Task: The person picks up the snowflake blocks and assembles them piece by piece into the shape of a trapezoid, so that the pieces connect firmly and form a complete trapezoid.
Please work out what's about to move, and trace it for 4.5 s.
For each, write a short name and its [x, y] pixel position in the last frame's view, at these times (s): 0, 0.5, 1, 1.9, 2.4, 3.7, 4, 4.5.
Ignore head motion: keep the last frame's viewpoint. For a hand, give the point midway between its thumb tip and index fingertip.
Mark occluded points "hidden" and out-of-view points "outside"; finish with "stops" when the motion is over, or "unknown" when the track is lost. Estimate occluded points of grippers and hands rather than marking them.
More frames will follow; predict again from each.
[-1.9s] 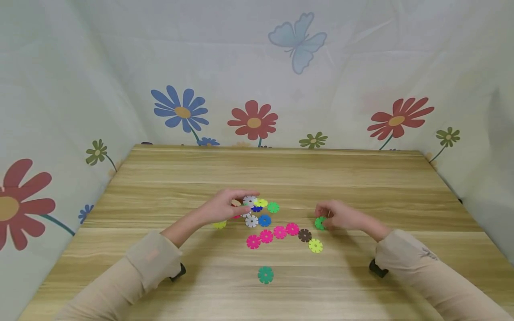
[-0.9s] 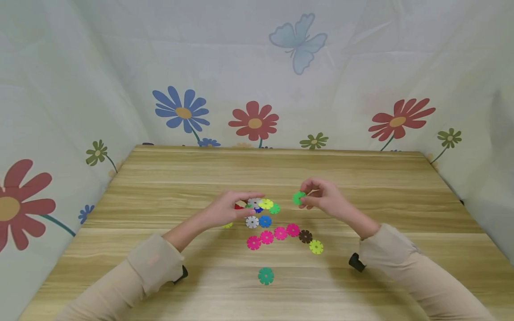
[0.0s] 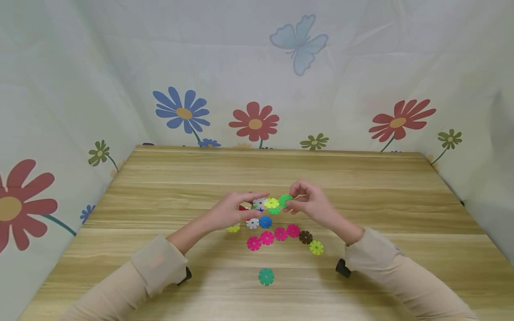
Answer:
multicolored chain of snowflake blocks: [250, 210] [249, 211] [248, 215] [249, 217] [253, 224] [234, 216] stops
light green snowflake block: [285, 202] [283, 201] [280, 204] [278, 203] [273, 201] [258, 197] stops
left hand: [261, 204] [260, 203] [258, 205] [260, 205] [266, 202] [250, 196] stops
right hand: [282, 199] [280, 200] [279, 202] [276, 202] [270, 199] [285, 227] [284, 228] [287, 222]

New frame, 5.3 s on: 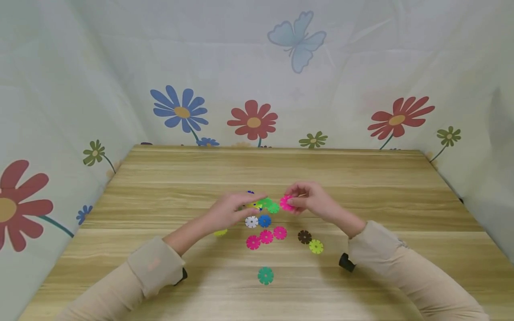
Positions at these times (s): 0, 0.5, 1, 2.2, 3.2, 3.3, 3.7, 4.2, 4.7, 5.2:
multicolored chain of snowflake blocks: [248, 210] [256, 210] [258, 210] [260, 207] [232, 208] [231, 208] [229, 209] stops
light green snowflake block: [264, 203] [268, 206] [269, 206] [271, 202] [251, 189] [250, 189] [248, 189] [248, 191] [248, 193] [248, 197]
pink snowflake block: [287, 203] [283, 203] [282, 202] [280, 196] [262, 186] [261, 186] [259, 187] [259, 189] stops
left hand: [260, 204] [262, 207] [264, 208] [266, 203] [252, 188] stops
right hand: [280, 199] [276, 198] [275, 197] [274, 192] [281, 210] [285, 215] [297, 229] [298, 233] [295, 231] [298, 224]

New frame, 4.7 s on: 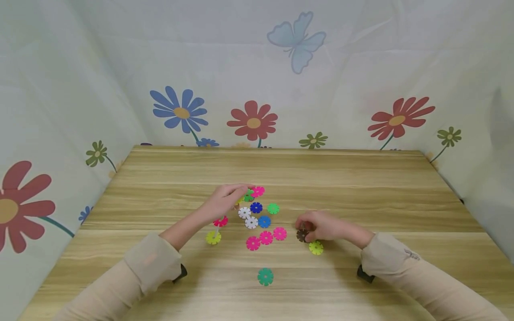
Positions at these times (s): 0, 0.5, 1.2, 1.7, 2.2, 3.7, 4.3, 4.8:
multicolored chain of snowflake blocks: [228, 212] [228, 213] [233, 213] [235, 213] [235, 213] [240, 212] [240, 225] [237, 229]
light green snowflake block: [247, 194] [247, 198] [249, 202] [251, 204] [251, 204] [253, 206] [256, 206] [248, 205]
pink snowflake block: [258, 192] [258, 193] [262, 202] [264, 206] [264, 204] [266, 207] [267, 204] [263, 205]
brown snowflake block: [303, 235] [305, 228] [287, 200] [277, 202] [276, 202] [274, 203] [273, 197] [267, 198]
left hand: [248, 187] [249, 190] [255, 202] [257, 205] [257, 205] [260, 207] [265, 203] [265, 198]
right hand: [295, 232] [298, 225] [284, 198] [274, 200] [274, 199] [270, 202] [271, 194] [266, 195]

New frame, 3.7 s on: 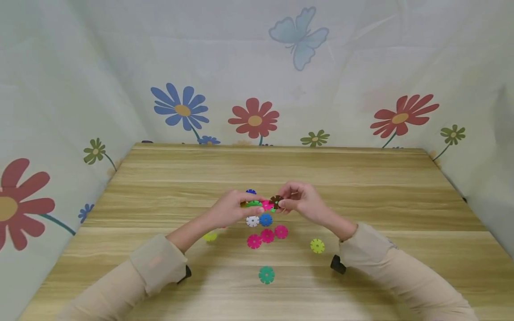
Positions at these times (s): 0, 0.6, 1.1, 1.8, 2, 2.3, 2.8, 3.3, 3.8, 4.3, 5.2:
multicolored chain of snowflake blocks: [242, 210] [241, 223] [238, 228] [226, 218] [226, 217] [226, 218] [228, 219] [230, 219] [240, 223] [248, 226] [260, 231]
light green snowflake block: [255, 204] [258, 205] [249, 203] [239, 202] [236, 201] [233, 200] [230, 199] [229, 200] [232, 204] [242, 208] [254, 213]
pink snowflake block: [267, 205] [269, 203] [265, 203] [245, 188] [241, 187] [237, 187] [232, 186] [229, 187] [228, 192] [238, 194] [250, 199]
brown snowflake block: [276, 202] [275, 195] [269, 197] [248, 181] [244, 180] [238, 179] [232, 179] [228, 180] [225, 186] [234, 187] [245, 192]
pink snowflake block: [281, 232] [281, 232] [281, 232] [281, 232] [281, 232] [281, 232] [281, 232] [285, 229] [294, 219] [284, 197] [262, 195]
pink snowflake block: [267, 235] [267, 235] [267, 235] [267, 235] [267, 235] [267, 235] [267, 235] [272, 232] [284, 224] stops
pink snowflake block: [254, 241] [254, 241] [254, 241] [254, 241] [254, 241] [254, 241] [256, 240] [260, 236] [271, 228] stops
left hand: [261, 205] [267, 202] [267, 196] [247, 181] [243, 179] [236, 179] [230, 179] [227, 181] [225, 188] [236, 187] [248, 192]
right hand: [272, 200] [272, 192] [268, 193] [273, 205] [273, 214] [273, 223] [276, 230] [277, 226] [287, 220] [279, 196] [259, 194]

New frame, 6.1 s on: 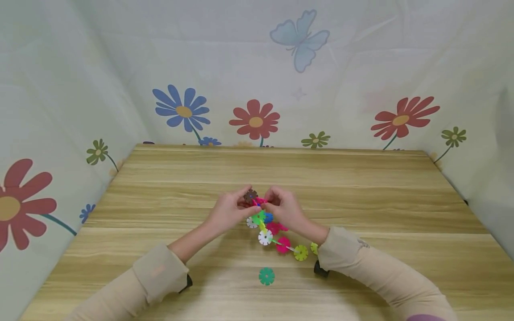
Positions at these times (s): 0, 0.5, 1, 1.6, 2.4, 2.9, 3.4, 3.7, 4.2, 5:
multicolored chain of snowflake blocks: [266, 237] [266, 236] [260, 234] [251, 228] [250, 228] [250, 228] [254, 227] [258, 226] [264, 226] [267, 228]
light green snowflake block: [259, 218] [260, 217] [255, 216] [245, 210] [243, 210] [244, 210] [248, 211] [252, 213] [257, 215] [261, 216]
brown snowflake block: [251, 196] [252, 194] [248, 195] [238, 189] [236, 189] [236, 189] [240, 191] [243, 193] [248, 196] [250, 198]
pink snowflake block: [261, 202] [261, 199] [257, 201] [248, 195] [247, 196] [247, 195] [249, 197] [252, 200] [257, 203] [260, 206]
yellow snowflake block: [315, 248] [315, 248] [315, 248] [315, 248] [317, 246] [319, 244] [314, 231] [304, 215] [288, 207] [273, 207]
left hand: [252, 195] [255, 194] [252, 197] [242, 192] [240, 191] [241, 192] [242, 195] [246, 198] [250, 202] [254, 204]
right hand: [258, 202] [258, 200] [265, 204] [296, 227] [309, 246] [312, 245] [308, 228] [299, 212] [284, 205] [270, 206]

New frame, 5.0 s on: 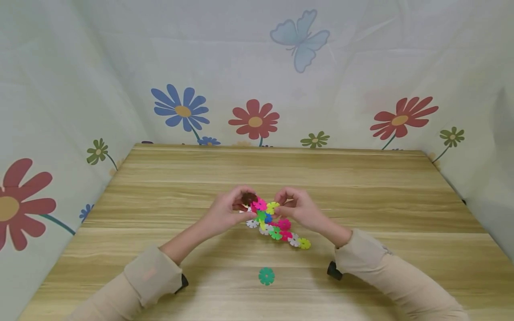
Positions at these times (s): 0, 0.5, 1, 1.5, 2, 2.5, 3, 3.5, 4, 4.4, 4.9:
light green snowflake block: [260, 216] [261, 217] [265, 218] [259, 217] [253, 215] [248, 214] stops
brown snowflake block: [249, 198] [249, 200] [249, 204] [249, 207] [247, 206] [236, 198] [233, 198] stops
pink snowflake block: [259, 206] [259, 206] [260, 207] [261, 209] [258, 208] [246, 200] stops
yellow snowflake block: [272, 208] [271, 208] [271, 208] [271, 208] [269, 206] [258, 201] stops
teal green snowflake block: [267, 276] [267, 276] [267, 276] [267, 276] [267, 276] [267, 276] [267, 276] [266, 276] [268, 275] [272, 270] [277, 252]
left hand: [253, 204] [256, 205] [259, 207] [264, 207] [262, 205] [250, 196] stops
right hand: [270, 206] [268, 206] [267, 207] [267, 207] [268, 206] [270, 226] [263, 258] [259, 270] [263, 272] [266, 267] [272, 245]

